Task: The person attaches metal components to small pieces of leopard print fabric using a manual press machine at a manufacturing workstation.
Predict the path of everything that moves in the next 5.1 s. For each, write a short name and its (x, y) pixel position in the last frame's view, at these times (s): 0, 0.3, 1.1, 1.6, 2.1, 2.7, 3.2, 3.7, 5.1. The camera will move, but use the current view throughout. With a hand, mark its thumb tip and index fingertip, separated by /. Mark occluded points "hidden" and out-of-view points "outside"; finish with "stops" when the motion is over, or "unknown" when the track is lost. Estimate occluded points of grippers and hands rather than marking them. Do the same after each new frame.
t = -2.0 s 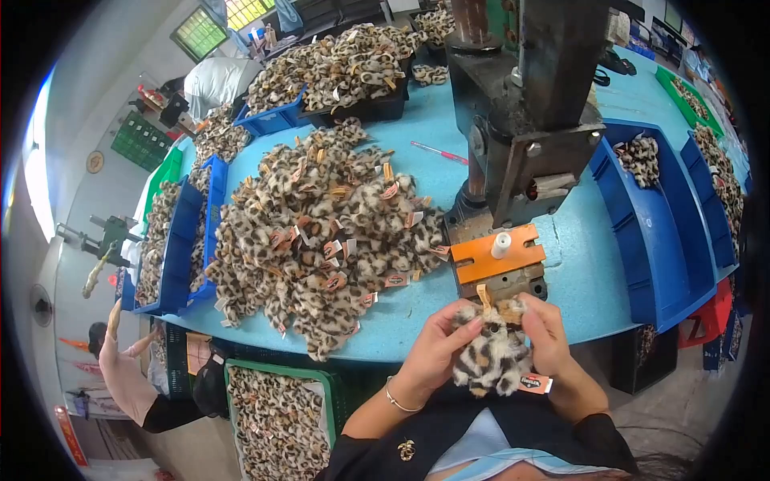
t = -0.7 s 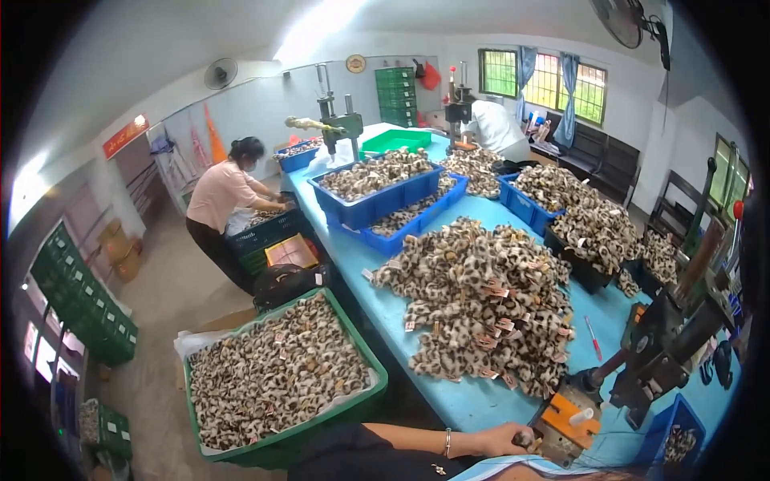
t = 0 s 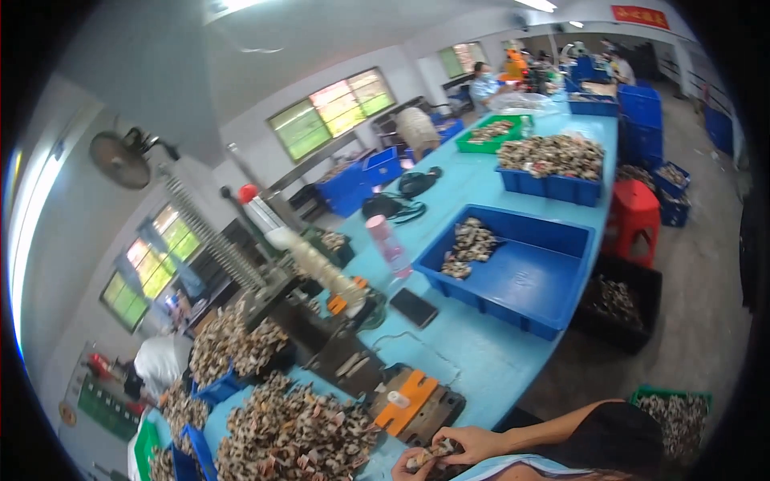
leopard print fabric piece: (433, 455) (453, 444) (557, 272) (567, 199) (556, 221) hidden hidden hidden hidden
leopard print fabric piece: (456, 265) (456, 265) (456, 265) (456, 265) (445, 271) (444, 282) (374, 462) (396, 446) (384, 407)
left hand: (441, 452)/(434, 440) (446, 455)/(441, 437) (489, 432)/(490, 430) (485, 424)/(481, 424) (490, 421)/(486, 422) (486, 428)/(475, 414) (388, 442)/(399, 431) (408, 443)/(420, 434) (406, 400)/(398, 393)
right hand: (443, 461)/(435, 447) (462, 446)/(454, 438) (568, 276)/(566, 266) (561, 201)/(560, 192) (463, 273)/(456, 268) (487, 294)/(488, 280) (420, 416)/(418, 421) (427, 421)/(427, 429) (416, 391)/(410, 389)

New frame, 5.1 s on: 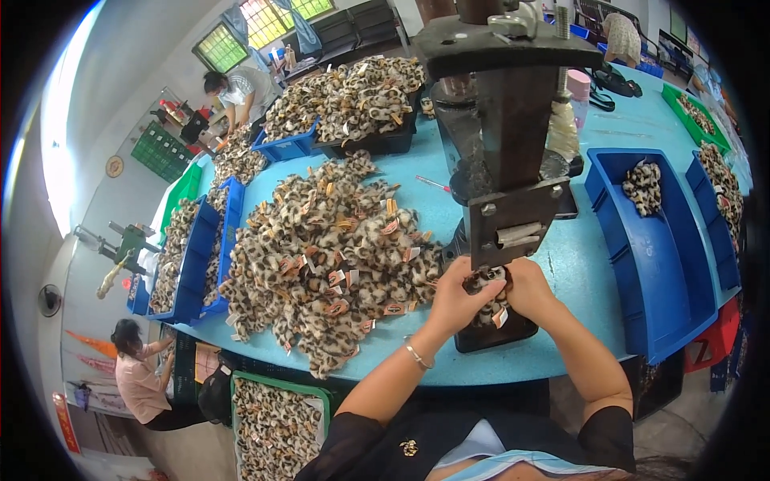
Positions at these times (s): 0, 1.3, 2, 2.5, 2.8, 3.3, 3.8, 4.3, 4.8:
leopard print fabric piece: (490, 296) (462, 318) (468, 315) (483, 322) (460, 366) (445, 321) (468, 322) (479, 322) (463, 360)
press lever with cream wrapped handle: (563, 132) (627, 204) (564, 124) stops
left hand: (495, 285)/(492, 270) (499, 286)/(490, 269) (468, 272)/(463, 280) (479, 295)/(472, 297) (492, 325)/(482, 315) (466, 302)/(464, 291) (464, 314)/(461, 305) (468, 314)/(461, 307) (470, 327)/(469, 320)
right hand: (505, 278)/(502, 271) (735, 239)/(713, 253) (515, 265)/(510, 270) (498, 314)/(494, 295) (502, 345)/(508, 327) (493, 328)/(497, 316) (474, 327)/(475, 320) (477, 326)/(480, 324) (491, 344)/(488, 339)

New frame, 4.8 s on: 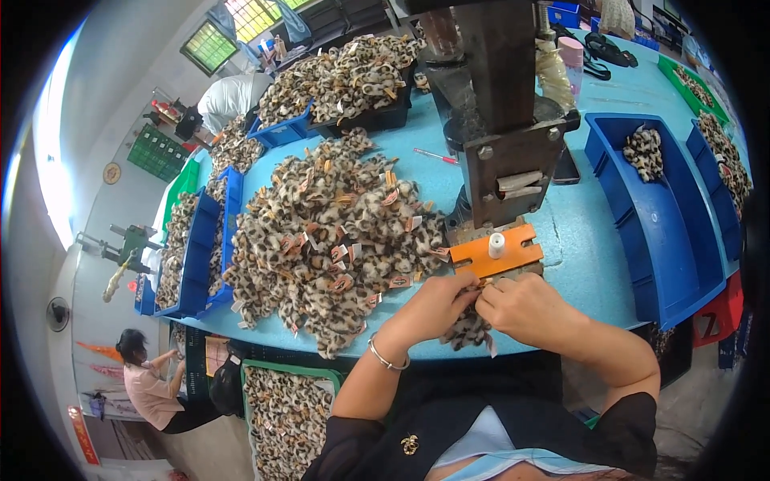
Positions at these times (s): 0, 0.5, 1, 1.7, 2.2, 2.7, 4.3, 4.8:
leopard print fabric piece: (469, 322) (486, 318) (487, 325) (495, 305) (506, 291) (498, 264) stops
press lever with cream wrapped handle: (553, 75) (553, 75) (553, 75) (553, 75) (553, 75) (553, 75) (553, 75) (636, 144)
left hand: (476, 294)/(475, 288) (483, 287)/(483, 290) (483, 293)/(484, 299) (487, 287)/(489, 289) (490, 308)/(496, 293) (489, 259)/(483, 246) (498, 253)/(483, 242) (496, 254)/(487, 236)
right hand: (498, 312)/(495, 306) (499, 303)/(500, 289) (498, 298)/(499, 293) (501, 299)/(499, 274) (519, 299)/(524, 293) (506, 255)/(507, 233) (580, 80)/(588, 58) (728, 151)/(715, 188)

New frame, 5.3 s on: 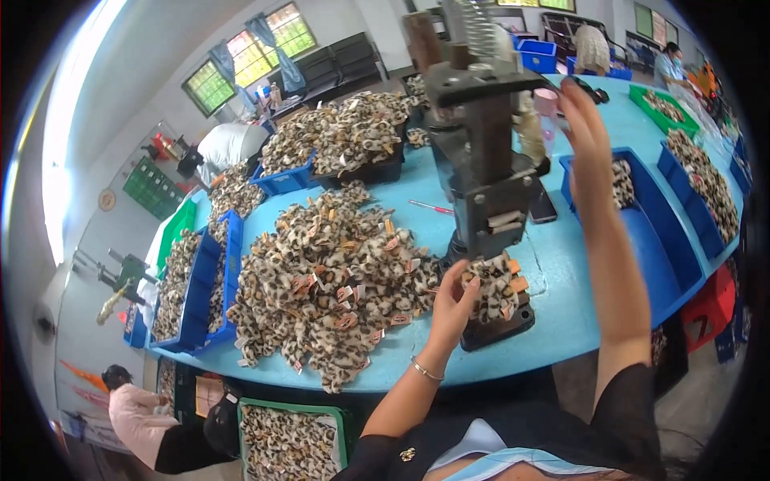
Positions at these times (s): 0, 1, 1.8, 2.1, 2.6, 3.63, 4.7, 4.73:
leopard print fabric piece: (492, 289) (502, 321) (511, 343) (508, 332) (502, 322) (501, 298) stops
left hand: (477, 279)/(469, 266) (479, 302)/(485, 297) (494, 339)/(495, 337) (491, 323)/(489, 324) (492, 318)/(487, 314) (481, 281)/(478, 264) (489, 300)/(480, 277) (490, 300)/(481, 277)
right hand: (571, 101)/(560, 95) (528, 285)/(507, 298) (509, 354)/(513, 334) (499, 349)/(500, 323) (506, 330)/(505, 312) (505, 279)/(501, 268) (504, 281)/(507, 272) (503, 280)/(507, 272)

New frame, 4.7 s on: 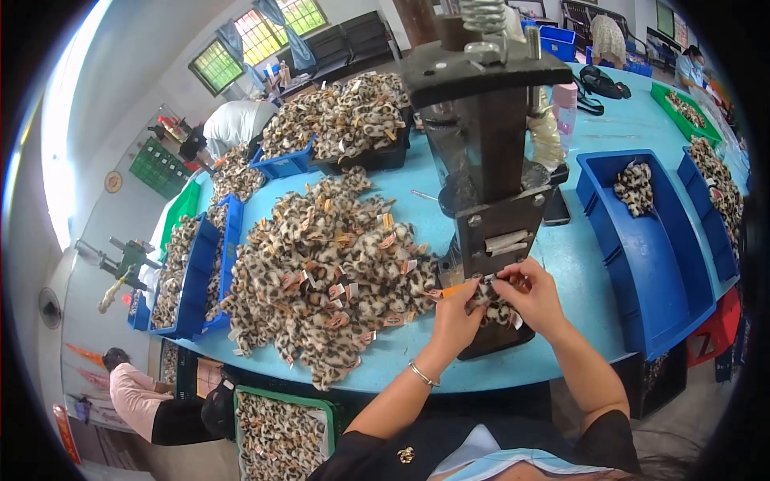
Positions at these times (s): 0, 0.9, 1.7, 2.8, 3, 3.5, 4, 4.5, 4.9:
leopard print fabric piece: (494, 301) (495, 301) (496, 292) (496, 298) (494, 326) (464, 355) (373, 263) hidden hidden
leopard print fabric piece: (634, 189) (634, 189) (634, 189) (634, 189) (634, 189) (634, 189) (634, 189) (626, 188) (646, 229)
press lever with cream wrapped handle: (545, 130) (545, 130) (541, 122) (532, 88) stops
left hand: (485, 306)/(477, 281) (486, 306)/(481, 279) (485, 304)/(480, 274) (486, 298)/(473, 273) (482, 325)/(479, 299) (454, 329)/(460, 325) (365, 276)/(353, 258) (358, 289)/(355, 272) (402, 286)/(405, 272)
right hand: (500, 288)/(504, 279) (498, 276)/(494, 263) (555, 65)/(545, 50) (509, 280)/(504, 289) (522, 298)/(515, 317) (480, 323)/(483, 332) (602, 247)/(604, 239) (625, 190)/(630, 172) (660, 232)/(654, 204)

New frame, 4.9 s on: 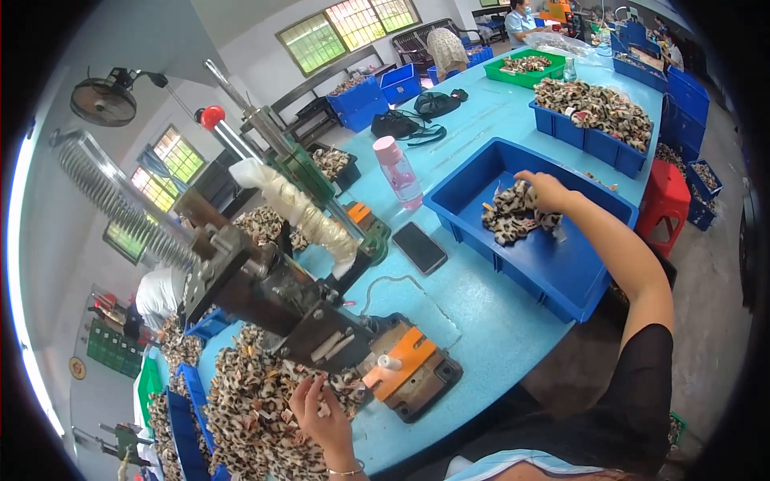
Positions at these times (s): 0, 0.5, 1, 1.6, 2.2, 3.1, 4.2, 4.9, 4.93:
leopard print fabric piece: (527, 207) (435, 363) (397, 411) (403, 420) (401, 421) (405, 371) (405, 375) stops
left hand: (325, 394)/(320, 383) (437, 394)/(417, 373) (382, 408)/(400, 396) (376, 408)/(393, 398) (384, 404)/(394, 396) (381, 360)/(389, 358) (407, 359)/(401, 351) (406, 360)/(398, 357) (406, 361)/(397, 356)
right hand: (541, 199)/(521, 181) (456, 366)/(441, 334) (409, 387)/(406, 390) (411, 385)/(401, 392) (409, 413)/(405, 412) (411, 349)/(401, 341) (395, 348)/(395, 341) (394, 354)/(399, 351) (394, 354)/(399, 351)

